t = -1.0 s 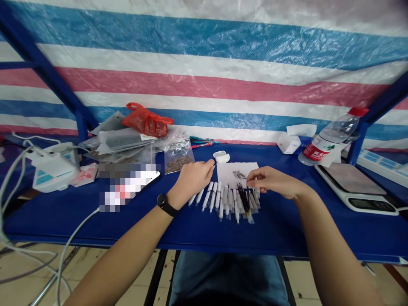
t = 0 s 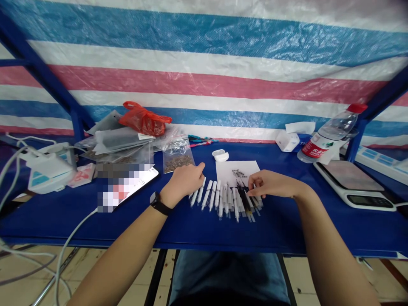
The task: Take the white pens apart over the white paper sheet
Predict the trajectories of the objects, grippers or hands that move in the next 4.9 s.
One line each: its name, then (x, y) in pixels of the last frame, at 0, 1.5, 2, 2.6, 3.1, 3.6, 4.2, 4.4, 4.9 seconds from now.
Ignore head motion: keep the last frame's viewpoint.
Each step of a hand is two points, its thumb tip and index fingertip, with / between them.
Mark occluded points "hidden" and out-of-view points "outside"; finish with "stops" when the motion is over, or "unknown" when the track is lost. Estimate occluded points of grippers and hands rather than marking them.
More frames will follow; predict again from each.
white pen barrel: hidden (191, 191) (191, 191) (191, 191) (191, 191) (192, 192) (210, 164) (225, 167) (238, 176)
black ink refill: hidden hidden hidden hidden hidden hidden (254, 182) (259, 173) (264, 162)
translucent grey pen grip section: hidden (262, 189) (260, 191) (256, 180) (257, 166) hidden hidden hidden hidden
right hand: (246, 197)/(252, 195) (250, 186)/(258, 184) (250, 188)/(262, 185) (248, 173)/(247, 176) (252, 161)/(251, 164) (241, 177)/(250, 185) (249, 170)/(252, 176) (266, 153)/(268, 160) (279, 150)/(281, 158)

